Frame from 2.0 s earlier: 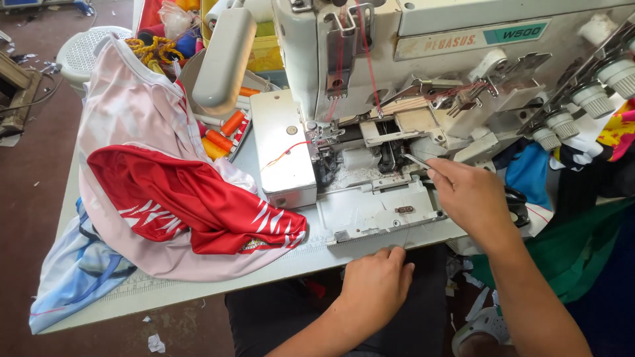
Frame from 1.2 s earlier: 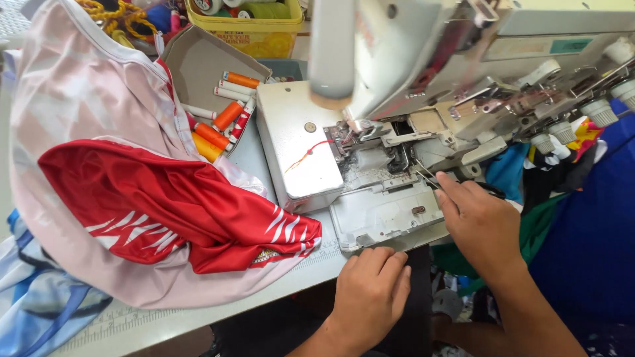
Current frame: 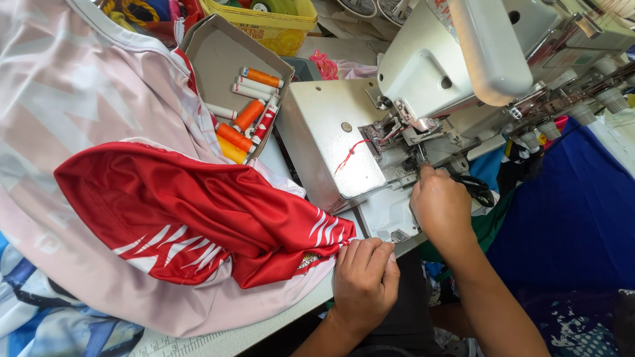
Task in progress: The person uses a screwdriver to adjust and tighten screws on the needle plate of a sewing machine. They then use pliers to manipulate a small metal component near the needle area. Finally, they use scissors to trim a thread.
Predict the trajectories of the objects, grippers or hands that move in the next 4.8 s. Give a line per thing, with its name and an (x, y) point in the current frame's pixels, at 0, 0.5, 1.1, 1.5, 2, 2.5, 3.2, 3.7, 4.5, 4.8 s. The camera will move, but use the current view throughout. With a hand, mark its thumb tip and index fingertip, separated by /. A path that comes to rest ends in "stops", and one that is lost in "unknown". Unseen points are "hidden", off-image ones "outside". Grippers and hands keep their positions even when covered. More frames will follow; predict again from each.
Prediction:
metal tweezers: (423, 160) (431, 193) (469, 185) (457, 188) (453, 166) (448, 161) (462, 167) (465, 175) (477, 163) (464, 172)
left hand: (388, 253)/(392, 246) (391, 249)/(394, 242) (404, 244)/(404, 235) (414, 242)/(409, 233) (414, 241)/(410, 234) (416, 242)/(411, 234) (414, 245)/(409, 238) (414, 247)/(411, 239) (411, 248)/(408, 239) (409, 250)/(405, 239)
right hand: (423, 183)/(426, 173) (443, 207)/(436, 192) (470, 190)/(464, 187) (463, 193)/(453, 186) (465, 171)/(455, 174) (462, 166)/(451, 173) (476, 176)/(462, 169) (455, 188)/(456, 192) (488, 177)/(477, 165) (485, 178)/(476, 177)

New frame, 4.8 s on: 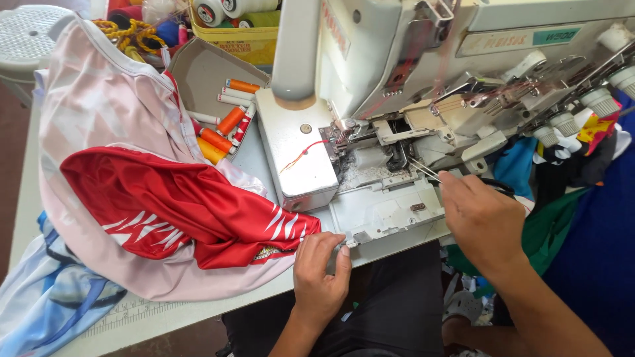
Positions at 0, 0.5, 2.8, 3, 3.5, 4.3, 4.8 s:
metal tweezers: (427, 172) (406, 163) hidden (532, 214) (498, 193) hidden hidden
black scissors: (496, 186) (496, 186) (496, 186) (496, 186) (496, 186) (529, 276) (452, 327)
left hand: (344, 248)/(343, 238) (334, 249)/(336, 241) (416, 259)/(403, 273) (390, 327)/(383, 339) (392, 302)/(384, 301) (412, 196)/(389, 202) (401, 274)/(398, 280)
right hand: (449, 179)/(441, 177) (425, 172)/(414, 168) (552, 253)/(553, 237) (533, 222)/(523, 210) (509, 205)/(496, 185) (534, 320)/(518, 299) outside/(449, 356)

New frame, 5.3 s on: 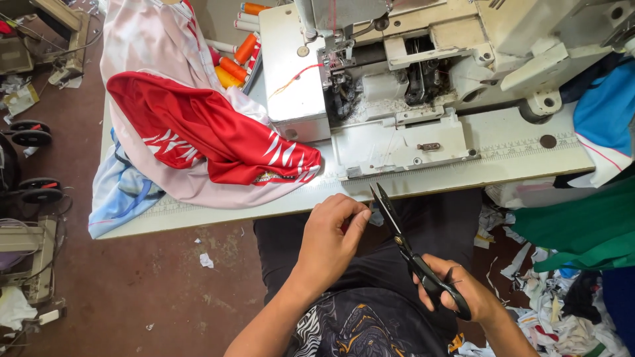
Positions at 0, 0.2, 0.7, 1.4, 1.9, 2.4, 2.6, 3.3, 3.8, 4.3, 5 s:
metal tweezers: hidden hidden hidden (508, 132) (415, 156) (406, 154) (406, 154) (406, 154) (428, 147) (416, 120) (414, 114)
black scissors: (414, 260) (413, 254) (572, 170) (539, 134) stops
left hand: (367, 213)/(365, 221) (366, 209)/(362, 218) (364, 157)/(365, 165) (397, 112)/(399, 118) (395, 129)/(399, 133) (389, 131)/(394, 135) (389, 131)/(395, 134) (390, 131)/(394, 134) (355, 95)/(359, 81) (362, 104)/(373, 86) (365, 114)/(377, 100)
right hand: (445, 296)/(417, 286) (437, 292)/(427, 286) (597, 207)/(597, 169) (515, 156)/(505, 147) (418, 183)/(415, 173) (410, 179)/(407, 174) (411, 179)/(406, 175) (412, 178)/(406, 176) (430, 127)/(423, 130) (415, 101)/(415, 106) (414, 101)/(414, 104)

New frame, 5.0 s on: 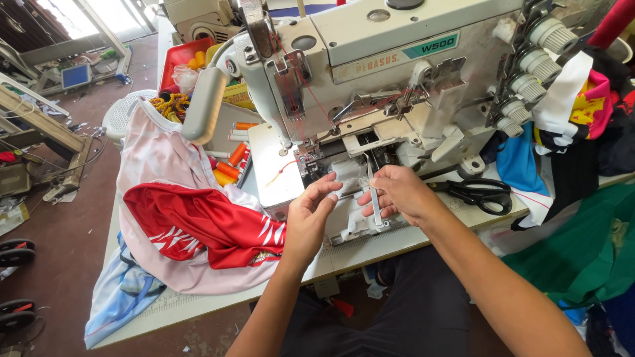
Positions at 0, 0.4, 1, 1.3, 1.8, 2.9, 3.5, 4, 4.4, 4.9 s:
right hand: (370, 181)/(372, 183) (371, 179)/(372, 182) (372, 178)/(371, 182) (371, 180)/(372, 183) (372, 179)/(372, 183) (372, 177)/(371, 181) (381, 176)/(379, 182) stops

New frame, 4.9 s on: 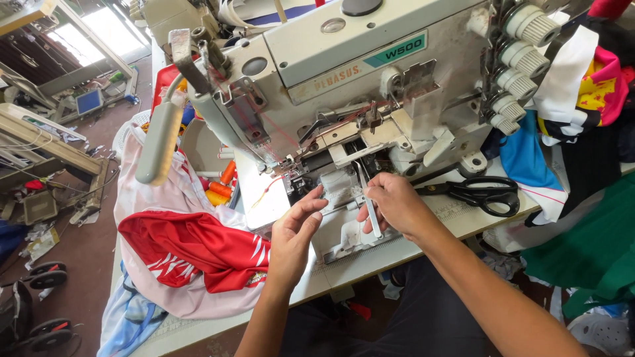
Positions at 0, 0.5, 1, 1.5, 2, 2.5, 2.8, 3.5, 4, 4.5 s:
metal tweezers: (367, 200) (366, 199) (372, 201) (368, 199) (349, 215) (346, 217) (342, 218) (338, 219) (359, 232) (372, 199)
left hand: (318, 215)/(327, 202) (320, 215)/(329, 203) (320, 218)/(326, 208) (322, 209)/(322, 197) (329, 195)/(333, 199) (321, 198)/(329, 200) (319, 200)/(327, 200) (317, 201)/(326, 199) (305, 201)/(314, 187) (345, 223)/(354, 214)
right hand: (366, 190)/(364, 194) (366, 188)/(364, 192) (372, 187)/(368, 198) (377, 214)/(377, 224) (359, 234)/(359, 240) (356, 237)/(356, 242) (352, 241)/(354, 242) (353, 240)/(352, 234) (358, 223)/(356, 234) (367, 191)/(368, 196)

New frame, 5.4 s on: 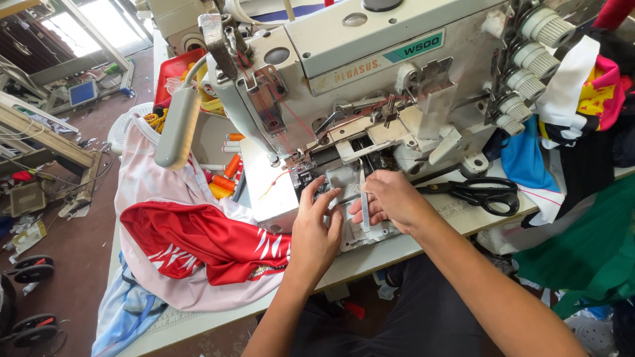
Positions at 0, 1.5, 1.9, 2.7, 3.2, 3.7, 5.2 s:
metal tweezers: (364, 196) (363, 194) (364, 196) (363, 195) (362, 195) (361, 194) (394, 176)
left hand: (337, 209)/(340, 192) (336, 208)/(343, 192) (336, 208)/(341, 192) (335, 207)/(340, 192) (335, 207)/(340, 192) (335, 209)/(340, 193) (354, 203)/(338, 200)
right hand: (362, 185)/(361, 190) (363, 184)/(362, 187) (363, 185)/(361, 188) (363, 186)/(361, 189) (362, 185)/(360, 189) (361, 183)/(360, 185) (398, 187)/(401, 183)

